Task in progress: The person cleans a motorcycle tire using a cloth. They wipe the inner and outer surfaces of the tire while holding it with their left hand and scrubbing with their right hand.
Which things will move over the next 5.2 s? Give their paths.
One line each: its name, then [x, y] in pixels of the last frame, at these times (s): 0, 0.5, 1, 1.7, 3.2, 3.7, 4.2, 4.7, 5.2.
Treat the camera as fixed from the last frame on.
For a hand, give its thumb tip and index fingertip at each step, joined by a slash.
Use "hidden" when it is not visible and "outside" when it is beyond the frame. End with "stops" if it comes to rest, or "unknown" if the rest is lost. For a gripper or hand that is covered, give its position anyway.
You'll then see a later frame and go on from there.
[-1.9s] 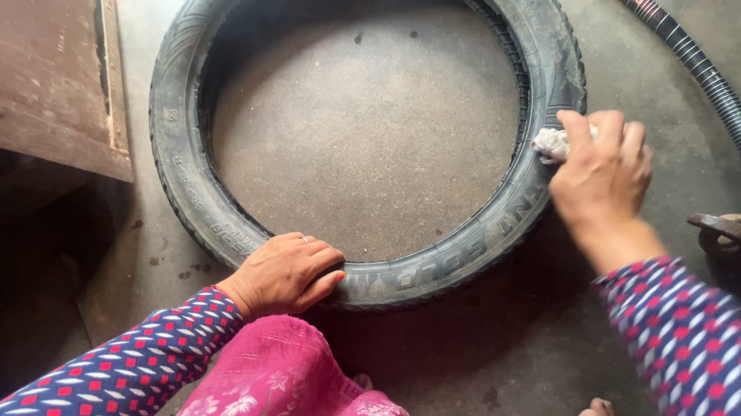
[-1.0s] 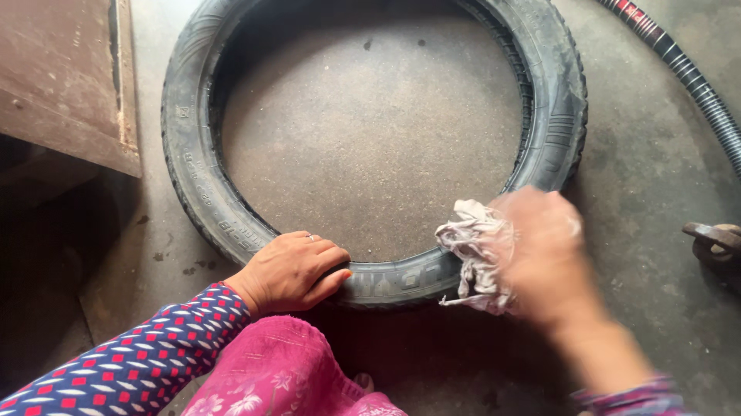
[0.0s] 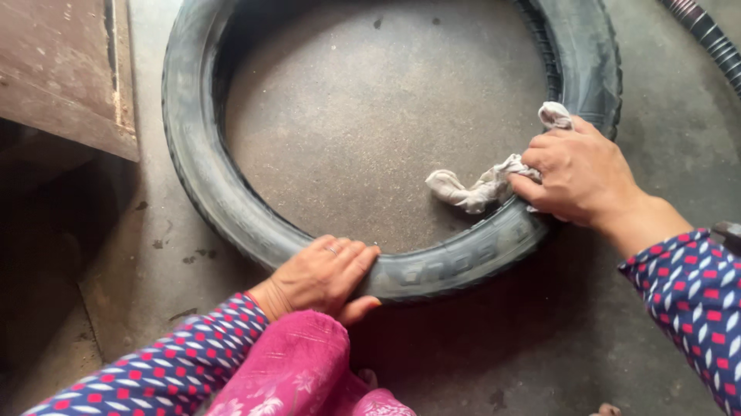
black motorcycle tire with block tread: [390, 110] [401, 113] [388, 108] [398, 96] [392, 80] [389, 123] [384, 129] [395, 129] [396, 124]
white cleaning cloth: [504, 177] [447, 224] [446, 223] [529, 264] [468, 212] [484, 201] [522, 179] [501, 218] [562, 134]
left hand: [376, 303]/[374, 247] [272, 239]/[290, 215] [320, 252]/[320, 236] [323, 231]/[317, 226] [376, 257]/[396, 214] [448, 226]/[456, 195] [492, 216]/[484, 177] [425, 218]/[425, 209] unknown
right hand: [510, 175]/[528, 172] [422, 265]/[430, 235] [449, 274]/[440, 251] [567, 264]/[544, 244] [452, 217]/[462, 195] [459, 221]/[471, 198] [502, 207]/[510, 176] [459, 216]/[460, 214] [562, 139]/[581, 120]

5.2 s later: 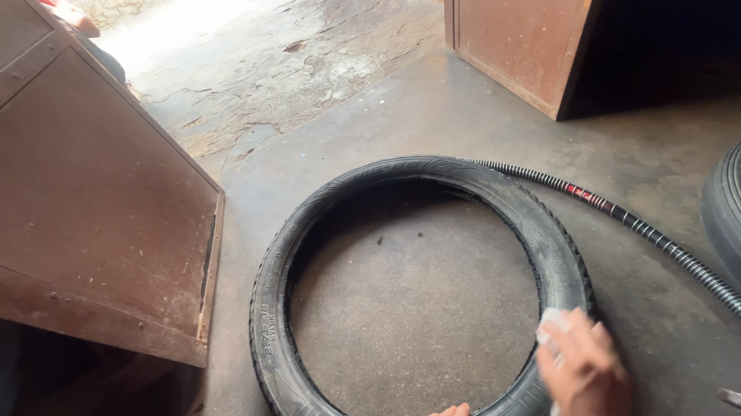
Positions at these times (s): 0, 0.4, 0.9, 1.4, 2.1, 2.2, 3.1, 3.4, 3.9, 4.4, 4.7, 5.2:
white cleaning cloth: [557, 326] [592, 322] [579, 382] [565, 297] [547, 402] [551, 397] [569, 361] outside [532, 393] [570, 334] [569, 370] [558, 280]
right hand: [558, 330]/[567, 313] [563, 342]/[576, 313] [551, 370]/[579, 345] [544, 324]/[556, 286] outside/[528, 394] [509, 409]/[530, 375] [529, 351]/[533, 331] outside [538, 354]/[536, 353] [554, 354]/[554, 330] [520, 401]/[517, 383] [539, 287]/[545, 274]

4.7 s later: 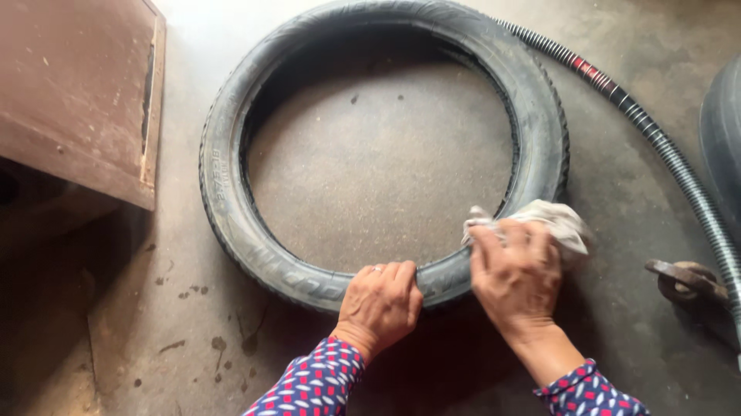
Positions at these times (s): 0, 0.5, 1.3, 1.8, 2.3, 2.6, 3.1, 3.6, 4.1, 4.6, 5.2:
black motorcycle tire with block tread: [383, 156] [385, 156] [371, 185] [347, 211] [366, 219] [373, 217] [368, 209] [367, 216] [369, 218] [371, 210] [366, 210]
white cleaning cloth: [533, 225] [546, 144] [541, 238] [526, 244] [542, 226] [499, 277] [513, 149] [537, 203] [524, 113] [531, 120] [501, 240]
left hand: [416, 285]/[408, 283] [417, 283]/[410, 278] [391, 373]/[408, 298] [339, 409]/[362, 334] [347, 373]/[375, 338] [353, 364]/[378, 333] [344, 362]/[374, 329] [351, 366]/[381, 333] [362, 347]/[379, 332] [363, 348]/[385, 324] [366, 339]/[385, 318]
right hand: [478, 249]/[478, 234] [524, 150]/[535, 137] [470, 258]/[482, 251] [469, 239]/[487, 253] [474, 253]/[487, 253] [428, 328]/[437, 320] [495, 163]/[505, 150] [505, 244]/[503, 226] [522, 103]/[523, 94] [491, 155]/[501, 137] [493, 256]/[497, 238]

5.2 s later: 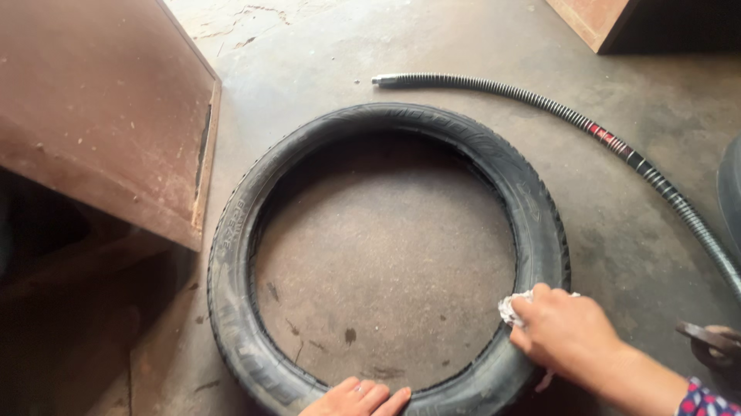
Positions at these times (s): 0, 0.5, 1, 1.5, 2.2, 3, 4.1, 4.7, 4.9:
black motorcycle tire with block tread: [388, 270] [391, 267] [393, 271] [398, 268] [395, 270] [391, 286] outside [462, 195] [509, 110]
white cleaning cloth: [527, 312] [520, 158] [563, 242] [548, 325] [530, 351] [462, 384] outside hidden hidden
left hand: [382, 412]/[403, 389] [379, 412]/[401, 389] outside/[408, 389] outside/[406, 397] outside/[403, 398] outside/[395, 413] outside/[608, 348] [690, 41]/outside unknown
right hand: [519, 329]/[522, 309] [522, 192]/[515, 175] [556, 292]/[541, 269] [542, 364]/[532, 346] [465, 392]/[474, 391] [444, 410]/[433, 382] unknown

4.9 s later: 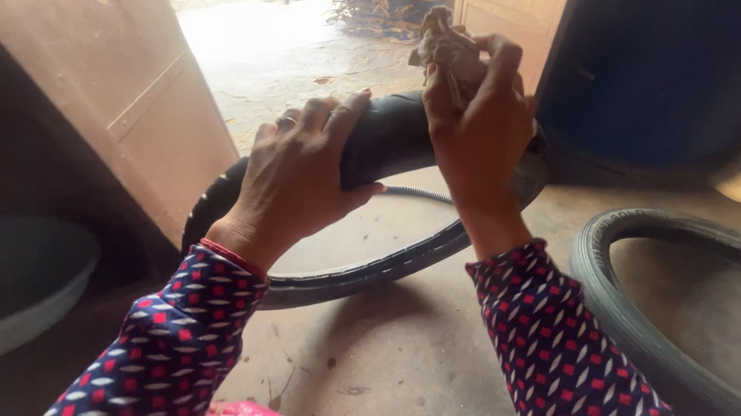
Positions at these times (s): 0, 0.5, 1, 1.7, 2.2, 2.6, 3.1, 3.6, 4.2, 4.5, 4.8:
black motorcycle tire with block tread: [361, 199] [360, 183] [381, 205] [371, 221] [433, 216] [462, 219] [445, 244] [512, 274] [552, 293] [561, 262] [565, 266]
white cleaning cloth: [448, 55] [380, 41] [574, 63] [493, 66] [671, 88] [694, 91] [682, 118] outside outside outside outside
left hand: [383, 195]/[361, 95] [382, 133]/[344, 93] [426, 176]/[406, 72] [413, 181]/[409, 88] [547, 181]/[537, 112] [553, 203]/[560, 87] [538, 223]/[555, 116] [648, 253]/[694, 143] [658, 229]/[631, 117] [723, 158]/[678, 104] [708, 140]/[676, 122]
right hand: [439, 73]/[474, 51] [377, 91]/[392, 56] [574, 69]/[591, 54] [483, 100]/[527, 68] [650, 115]/[682, 92] [687, 109]/[726, 84] [667, 144]/[692, 133] outside outside outside outside

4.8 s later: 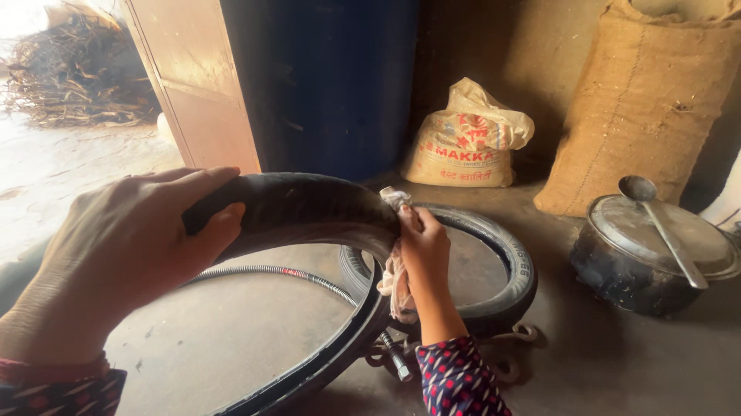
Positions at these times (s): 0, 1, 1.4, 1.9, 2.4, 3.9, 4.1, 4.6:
black motorcycle tire with block tread: [197, 310] [182, 315] [183, 314] [179, 317] [182, 327] [189, 323] [196, 323] [176, 324]
white cleaning cloth: [397, 248] [347, 229] [383, 189] [355, 255] [392, 206] [405, 210] [407, 209] [228, 182]
left hand: [235, 209]/[234, 198] [189, 188]/[179, 209] [202, 206]/[182, 235] [187, 183]/[209, 231] [210, 197]/[202, 227] [233, 212]/[242, 199] [231, 212]/[221, 194] [148, 202]/[158, 203]
right hand: [405, 206]/[396, 212] [356, 183]/[362, 177] [391, 194]/[392, 193] [220, 218]/[225, 197] [366, 177]/[355, 175] [414, 214]/[402, 219] [415, 211]/[405, 224] [202, 235]/[201, 195]

